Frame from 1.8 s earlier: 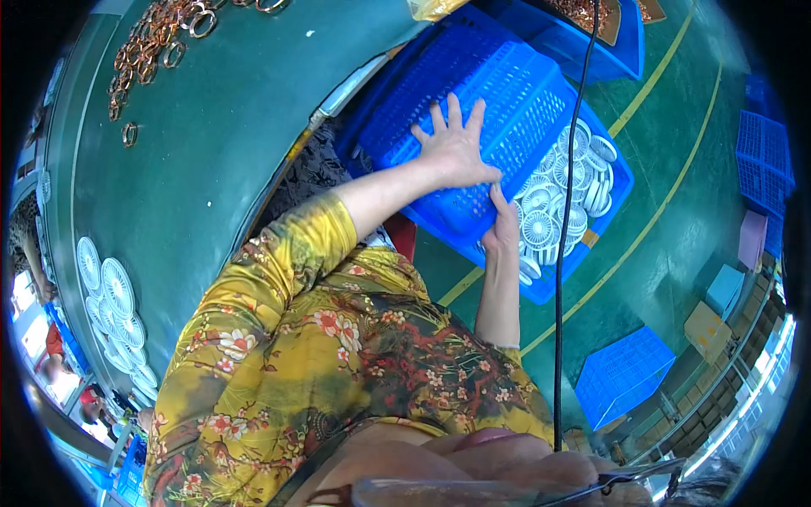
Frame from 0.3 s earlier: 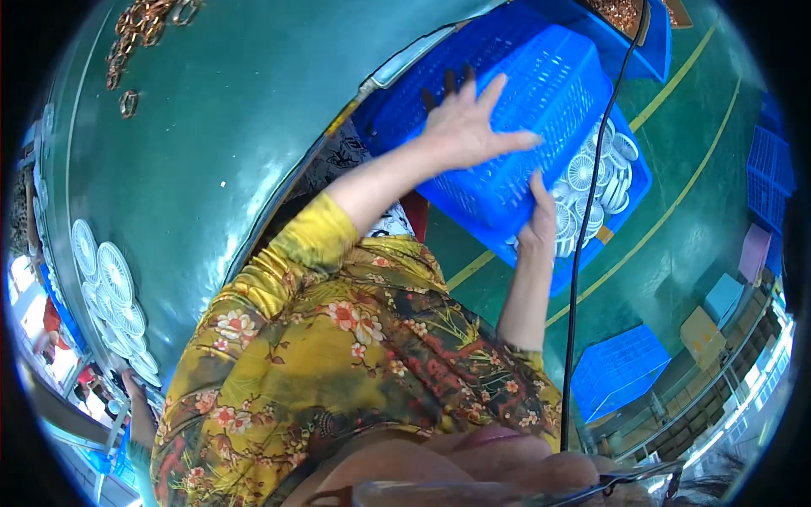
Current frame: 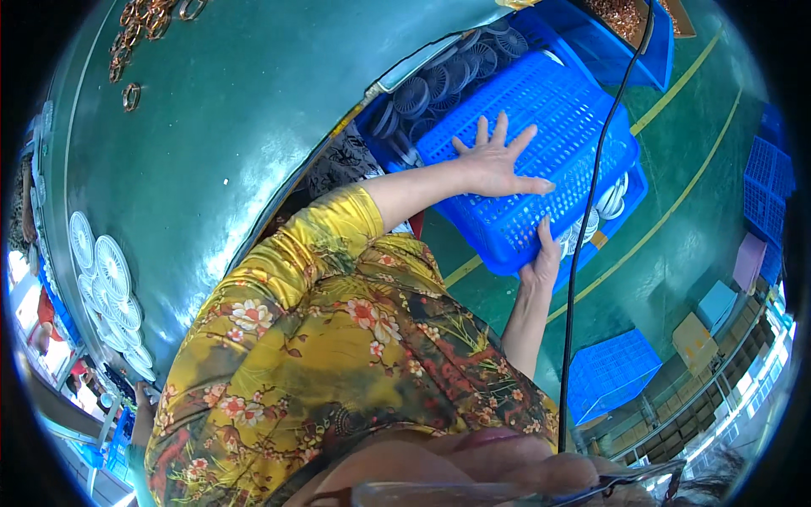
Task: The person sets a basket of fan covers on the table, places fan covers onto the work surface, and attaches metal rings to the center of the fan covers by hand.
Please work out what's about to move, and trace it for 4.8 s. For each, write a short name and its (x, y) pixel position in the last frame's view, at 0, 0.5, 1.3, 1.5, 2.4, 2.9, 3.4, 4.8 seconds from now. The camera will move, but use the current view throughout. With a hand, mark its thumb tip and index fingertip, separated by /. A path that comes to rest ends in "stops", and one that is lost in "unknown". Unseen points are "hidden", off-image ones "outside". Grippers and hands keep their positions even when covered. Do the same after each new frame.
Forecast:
blue perforated plastic basket: (532, 158) (509, 129) (527, 144) (532, 151) (481, 131) (480, 133) (477, 116) (473, 123)
left hand: (547, 196)/(526, 126) (516, 172)/(488, 86) (496, 180)/(474, 121) (504, 188)/(481, 130) (505, 150)/(478, 70) (467, 136)/(462, 64) (431, 111)/(433, 62) (427, 102)/(426, 76)
right hand: (544, 219)/(542, 205) (523, 174)/(520, 163) (515, 184)/(520, 179) (518, 194)/(522, 189) (491, 179)/(508, 173) (541, 174)/(547, 183) (585, 127)/(588, 124) (542, 170)/(555, 171)

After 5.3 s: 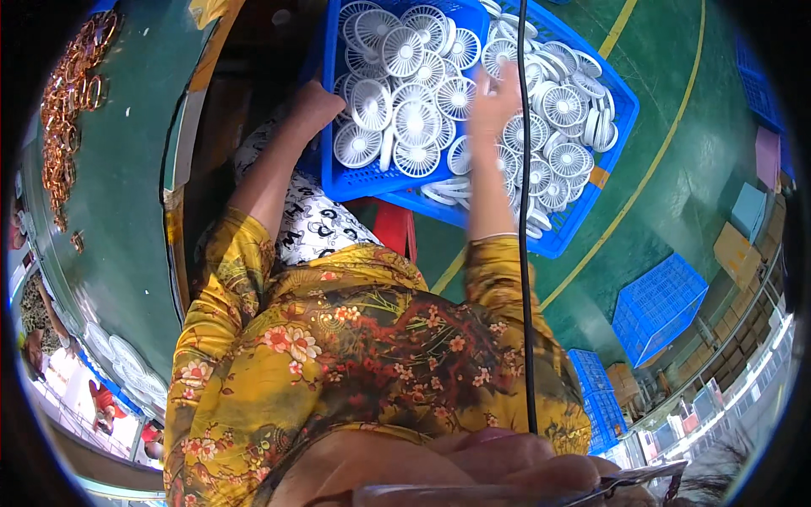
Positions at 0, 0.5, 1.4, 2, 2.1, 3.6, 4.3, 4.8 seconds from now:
blue perforated plastic basket: (403, 96) (403, 95) (404, 93) (395, 91) (422, 91) (401, 101) (399, 103) (408, 103)
left hand: (331, 106)/(325, 85) (330, 103)/(325, 87) (333, 99)/(333, 89) (341, 92)/(344, 86) (347, 90)/(349, 82) (337, 90)/(334, 90) (334, 93)/(331, 90) (344, 92)/(341, 91)
right hand: (477, 76)/(504, 65) (581, 110)/(598, 97) (391, 82)/(410, 51) (523, 80)/(533, 62) (521, 87)/(530, 78) (526, 136)/(559, 134) (502, 127)/(519, 118) (500, 113)/(514, 98)

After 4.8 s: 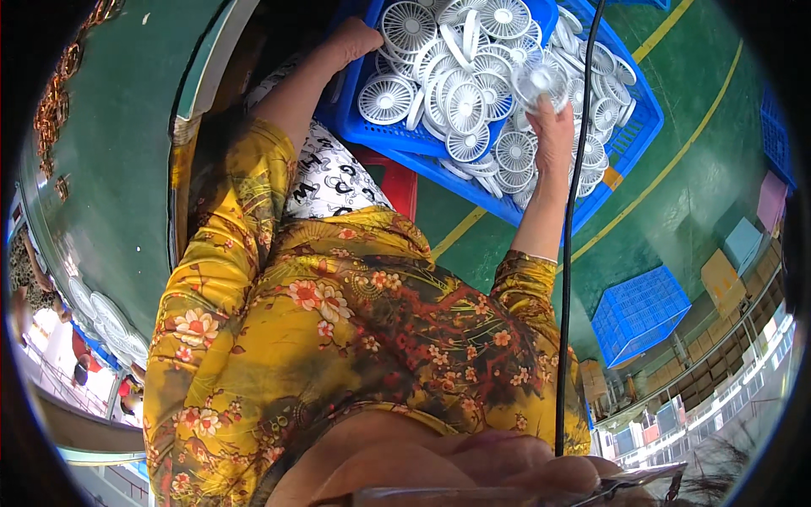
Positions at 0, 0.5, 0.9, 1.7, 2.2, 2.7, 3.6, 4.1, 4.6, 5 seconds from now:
blue perforated plastic basket: (444, 68) (442, 75) (442, 71) (465, 81) (489, 93) (498, 112) (164, 15) (59, 126) hidden (74, 126)
small stack of white fan covers: hidden hidden hidden hidden hidden hidden (75, 343) (75, 343) (69, 283) (108, 285)
left hand: (379, 45)/(374, 43) (372, 43)/(366, 39) (376, 46)/(368, 44) (390, 83)/(397, 75) (396, 114)/(412, 93) (400, 109)/(405, 102) (118, 212)/(111, 173) (69, 206)/(57, 206) (83, 208)/(70, 207) (114, 258)/(98, 256)
right hand: (538, 98)/(552, 86) (479, 175)/(491, 146) (535, 181)/(539, 161) (577, 115)/(680, 103) (720, 155)/(748, 168) (731, 114)/(739, 100) unknown

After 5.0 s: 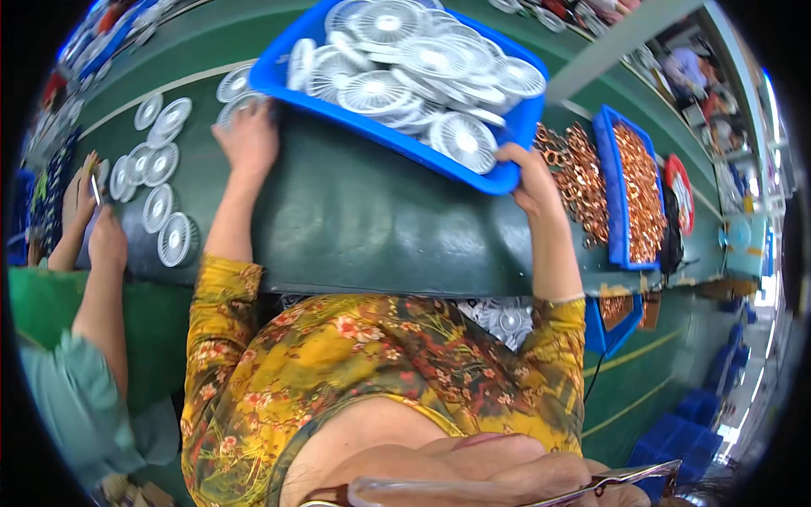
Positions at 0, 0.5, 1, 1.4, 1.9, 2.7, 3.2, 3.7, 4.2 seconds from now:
blue perforated plastic basket: (403, 89) (384, 84) stops
small stack of white fan covers: (243, 112) (221, 152) stops
white round fan cover: hidden hidden hidden hidden (416, 45) (450, 197) (427, 258) (333, 200) (252, 185)
copper metal ring: hidden (518, 178) (489, 177) (509, 185) (509, 211) (449, 208) (388, 209) (336, 211) (252, 185)
left hand: (268, 120)/(270, 97) (343, 136)/(333, 124) (436, 159)/(416, 139) (449, 91)/(441, 55) (431, 65)/(416, 41) (443, 220)/(441, 185) (430, 279)/(445, 229) (327, 213)/(317, 187) (347, 128)/(341, 104)
right hand: (498, 150)/(494, 142) (520, 176)/(537, 178) (491, 175)/(496, 172) (504, 187)/(513, 189) (497, 221)/(504, 214) (457, 217)/(465, 213) (449, 263)/(453, 221) (473, 216)/(495, 198) (548, 201)/(556, 211)

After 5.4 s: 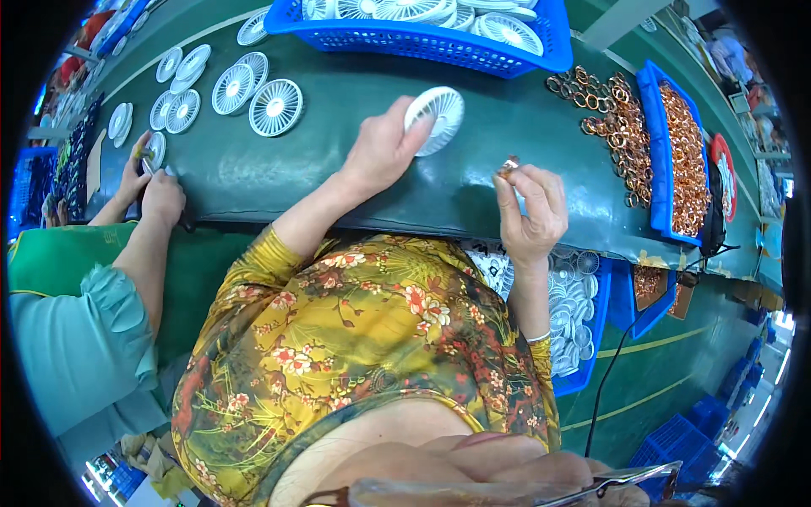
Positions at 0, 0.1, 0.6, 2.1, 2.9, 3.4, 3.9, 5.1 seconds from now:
white round fan cover: (435, 120) (453, 129) (462, 135) (442, 186) (315, 90) stops
white round fan cover: hidden hidden hidden hidden hidden outside (416, 153) (460, 146)
copper metal ring: (509, 166) (478, 163) (466, 143) (445, 187) hidden hidden (315, 86) (315, 86)
copper metal ring: hidden hidden hidden hidden (599, 143) (584, 156) (560, 158) (471, 145)
left hand: (432, 142)/(430, 118) (432, 112)/(440, 117) (448, 158)/(449, 129) (445, 187)/(450, 157) (360, 77)/(355, 50) outside (413, 185)/(425, 142) (450, 143)/(454, 122)
right hand: (498, 178)/(511, 175) (472, 177)/(486, 174) (462, 156)/(475, 150) (449, 202)/(450, 176) (603, 138)/(606, 149) (577, 156)/(586, 160) (550, 169)/(559, 167) (473, 162)/(476, 148)

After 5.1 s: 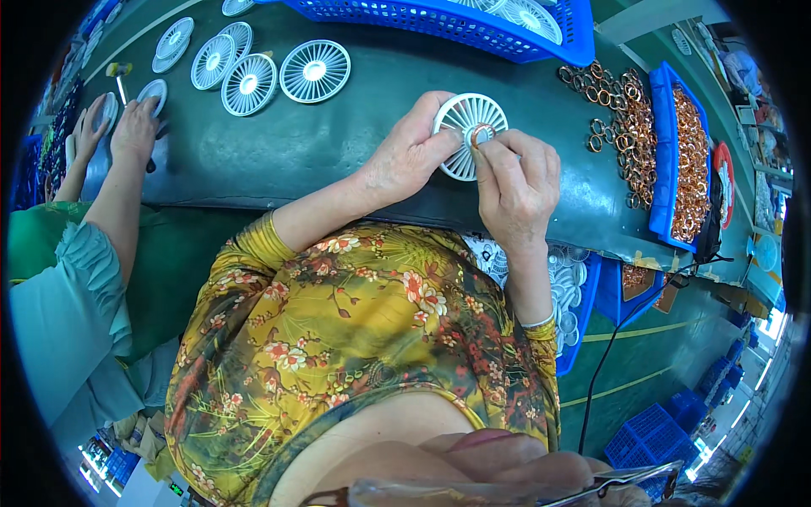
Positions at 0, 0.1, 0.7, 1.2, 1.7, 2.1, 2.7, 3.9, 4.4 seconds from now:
white round fan cover: (470, 136) (470, 131) (465, 170) (401, 101) (362, 94) stops
white round fan cover: hidden hidden hidden hidden hidden outside (504, 130) (365, 85) (341, 85)
copper metal ring: (482, 136) (479, 135) (467, 169) (414, 126) (364, 91) (364, 91) (364, 91) hidden hidden
copper metal ring: hidden hidden hidden hidden (556, 147) (558, 148) (510, 138) (365, 85) (340, 85)
left hand: (459, 131)/(463, 107) (460, 131)/(465, 103) (468, 177)/(479, 136) (400, 131)/(414, 92) outside outside (484, 99)/(481, 100) (385, 122)/(392, 90) outside
right hand: (483, 154)/(488, 141) (478, 156)/(481, 142) (470, 190)/(475, 160) (574, 137)/(590, 135) (549, 146)/(556, 154) (548, 152)/(547, 152) (495, 151)/(510, 151) (576, 128)/(587, 136) (560, 131)/(567, 133)

